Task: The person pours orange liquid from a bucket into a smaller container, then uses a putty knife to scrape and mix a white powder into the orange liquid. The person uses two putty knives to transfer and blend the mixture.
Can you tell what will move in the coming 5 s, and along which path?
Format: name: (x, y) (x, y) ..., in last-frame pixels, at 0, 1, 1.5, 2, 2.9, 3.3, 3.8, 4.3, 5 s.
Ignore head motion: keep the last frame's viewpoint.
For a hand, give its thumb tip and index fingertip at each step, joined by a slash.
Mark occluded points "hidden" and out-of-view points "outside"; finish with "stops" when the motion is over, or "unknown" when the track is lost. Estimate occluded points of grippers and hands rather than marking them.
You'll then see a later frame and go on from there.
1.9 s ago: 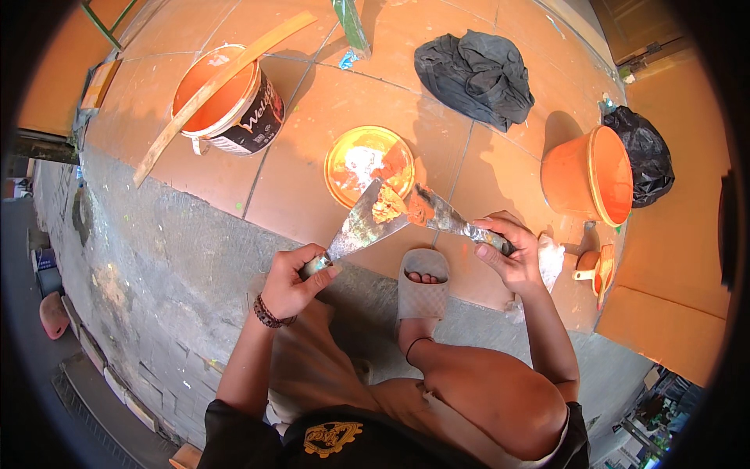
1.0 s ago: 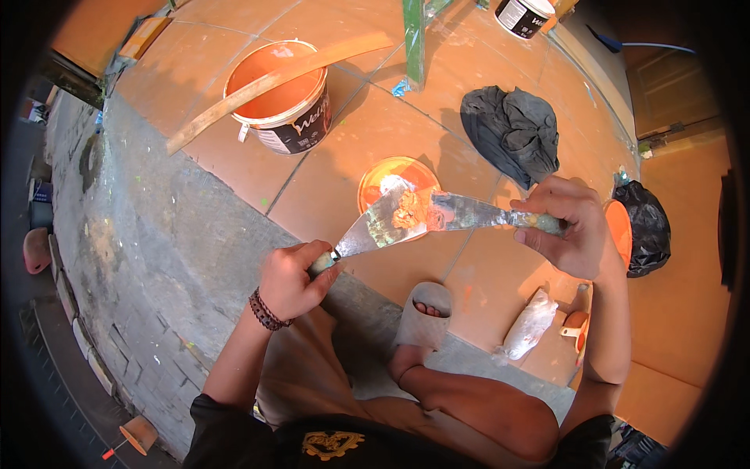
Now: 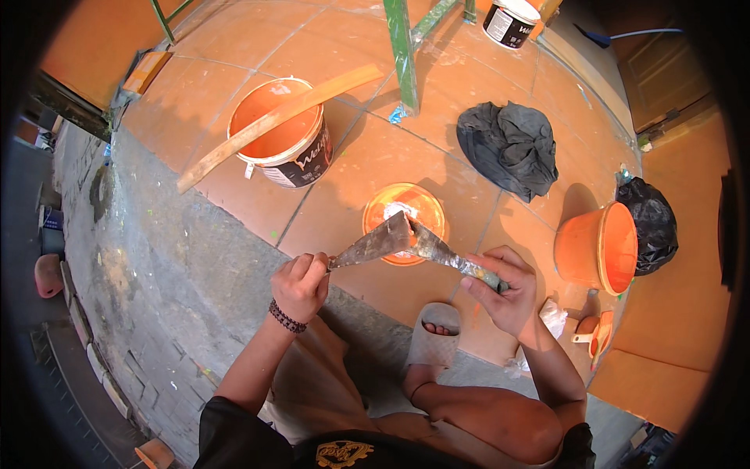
wide putty knife with pale green handle: (357, 251) (372, 285) (372, 286) (363, 245) (369, 262) (383, 287) (366, 260) (376, 265) (364, 262)
narrow putty knife with paint-stained handle: (454, 260) (467, 247) (472, 246) (452, 266) (482, 245) (465, 251) (491, 239) (474, 285) (475, 261)
left hand: (324, 269)/(325, 258) (362, 327)/(351, 327) (359, 324)/(346, 324) (360, 283)/(349, 276) (362, 299)/(354, 292) (373, 330)/(366, 324) (365, 303)/(357, 300) (331, 286)/(342, 266) (354, 301)/(347, 294)
right hand: (466, 283)/(470, 258) (484, 261)/(481, 240) (501, 250)/(485, 238) (474, 283)/(463, 269) (493, 262)/(486, 243) (484, 262)/(477, 249) (506, 259)/(505, 237) (498, 281)/(477, 288) (490, 276)/(481, 263)

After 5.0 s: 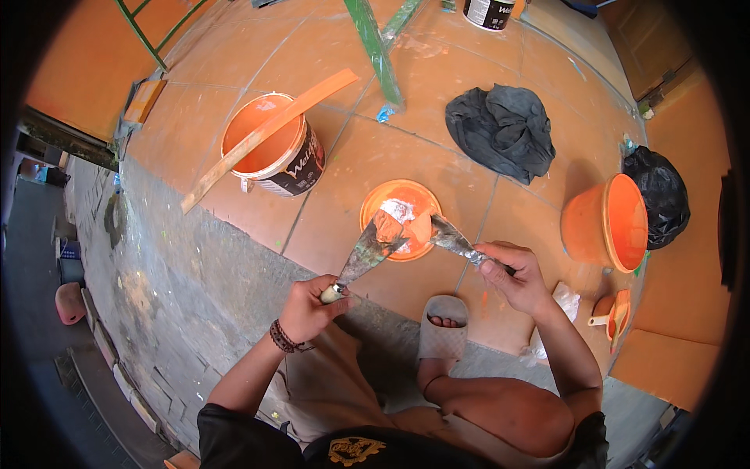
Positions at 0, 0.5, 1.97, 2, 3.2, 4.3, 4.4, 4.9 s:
wide putty knife with pale green handle: (359, 260) (382, 298) (393, 279) (394, 275) (387, 269) (355, 266) (353, 263) (368, 264)
narrow putty knife with paint-stained handle: (466, 250) (464, 255) (443, 259) (445, 255) (452, 243) (454, 202) (470, 195) (442, 244)
left hand: (351, 299)/(344, 292) (371, 341)/(363, 336) (385, 299)/(377, 296) (386, 301)/(378, 298) (396, 315)/(387, 317) (355, 312)/(345, 311) (357, 306)/(345, 307) (377, 305)/(369, 308)
right hand: (482, 264)/(473, 251) (485, 261)/(475, 250) (459, 281)/(437, 269) (463, 275)/(441, 263) (466, 263)/(468, 245) (475, 210)/(466, 193) (484, 214)/(478, 193) (460, 263)/(457, 241)

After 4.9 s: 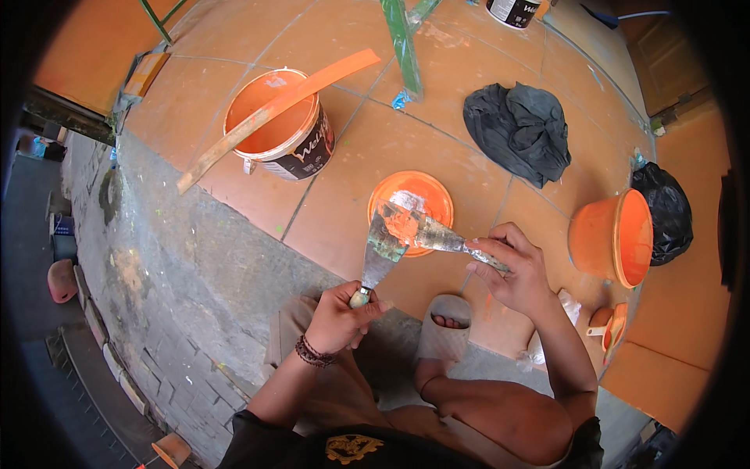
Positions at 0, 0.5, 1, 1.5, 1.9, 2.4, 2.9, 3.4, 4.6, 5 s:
wide putty knife with pale green handle: (377, 260) (372, 279) (375, 292) (371, 284) (373, 278) (384, 287) (380, 293) (378, 292) (352, 208) (349, 215)
narrow putty knife with paint-stained handle: (458, 245) (457, 232) (454, 231) (457, 211) (455, 221) (457, 239) (467, 234) (453, 260) (455, 258) (449, 257)
left hand: (385, 304)/(376, 307) (371, 319)/(355, 318) (371, 331)/(355, 331) (364, 324)/(350, 323) (368, 320)/(356, 319) (375, 331)/(364, 326) (369, 332)/(355, 329) (367, 332)/(356, 329) (375, 233)/(365, 237) (377, 237)/(367, 241)
right hand: (475, 266)/(475, 243) (486, 234)/(475, 217) (490, 220)/(469, 215) (486, 203)/(474, 197) (465, 233)/(454, 220) (462, 248)/(456, 232) (482, 239)/(475, 225) (462, 265)/(457, 253) (464, 272)/(468, 265) (454, 273)/(459, 259)

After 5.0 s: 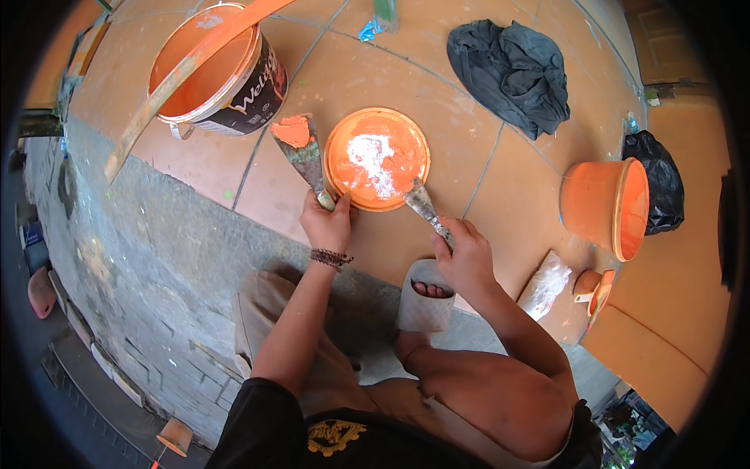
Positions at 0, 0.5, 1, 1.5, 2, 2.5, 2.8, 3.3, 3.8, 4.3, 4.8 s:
wide putty knife with pale green handle: (311, 170) (311, 168) (296, 175) stops
narrow putty knife with paint-stained handle: (432, 218) (440, 196) (363, 169) (370, 168) (353, 159) (376, 181) (405, 164) (412, 160) (400, 146) (411, 143) (419, 120)
right hand: (438, 237)/(444, 221) (452, 210)/(451, 193) (381, 186)/(376, 168) (395, 181)/(390, 168) (381, 164)/(373, 155) (408, 185)/(401, 179) (437, 164)/(415, 160) (445, 144)/(426, 149) (421, 120)/(417, 126) (441, 140)/(425, 135) (445, 124)/(433, 112)

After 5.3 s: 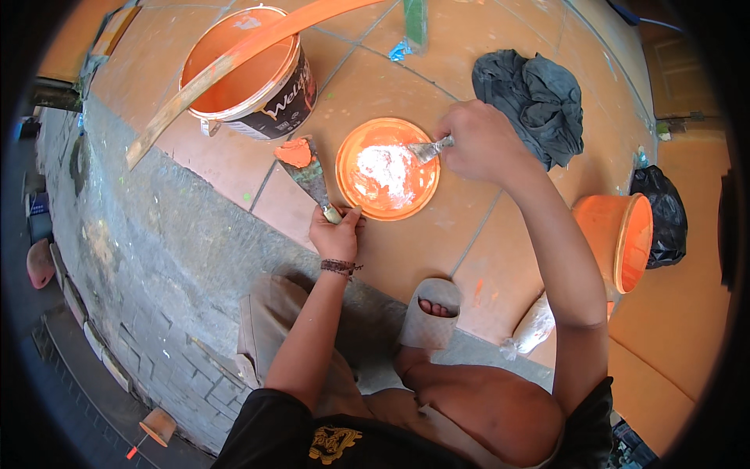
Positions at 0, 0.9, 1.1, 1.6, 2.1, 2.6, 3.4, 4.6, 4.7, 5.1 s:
narrow putty knife with paint-stained handle: (436, 147) (435, 154) (438, 152) (438, 160) (421, 128) (395, 152) (399, 171) (404, 162) (402, 169) (431, 145)
right hand: (455, 151)/(448, 139) (432, 162)/(437, 151) (438, 150)/(446, 142) (436, 159)/(444, 150) (417, 131)/(421, 119) (410, 186)/(389, 161) (417, 202)/(392, 177) (417, 192)/(399, 166) (413, 200)/(397, 175) (425, 153)/(431, 139)

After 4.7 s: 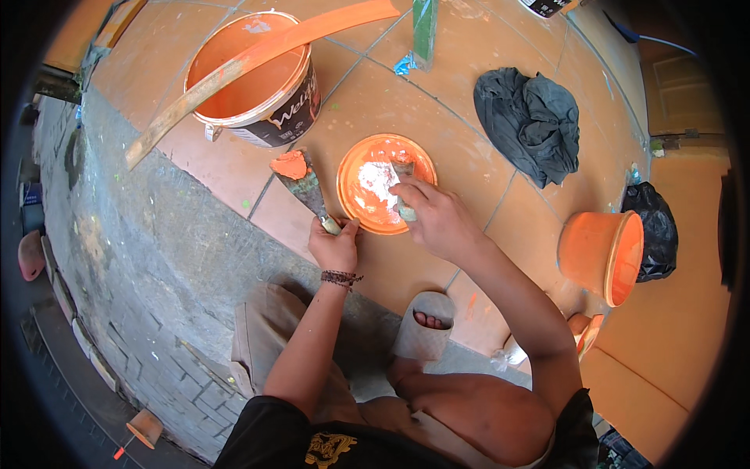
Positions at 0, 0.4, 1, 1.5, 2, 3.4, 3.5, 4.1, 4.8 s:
wide putty knife with pale green handle: (311, 196) (312, 194) (311, 196) (309, 195) (312, 194) (401, 276) (401, 278) (374, 262) (369, 279)
narrow putty knife with paint-stained handle: (404, 184) (434, 162) (438, 175) (452, 177) (447, 185) (468, 205) (469, 204) (495, 178) (480, 228)
left hand: (353, 221)/(339, 224) (356, 218)/(341, 222) (354, 217)/(340, 222) (351, 215)/(339, 220) (357, 216)/(341, 222) (393, 325)/(378, 320) (392, 326)/(378, 322) (370, 316)/(359, 312) (358, 330)/(355, 316)
right hand: (414, 215)/(399, 190) (428, 170)/(434, 157) (440, 168)/(445, 161) (459, 166)/(459, 164) (457, 173)/(459, 170) (491, 174)/(480, 175) (490, 174)/(480, 175) (538, 180)/(526, 175) (505, 262)/(509, 229)

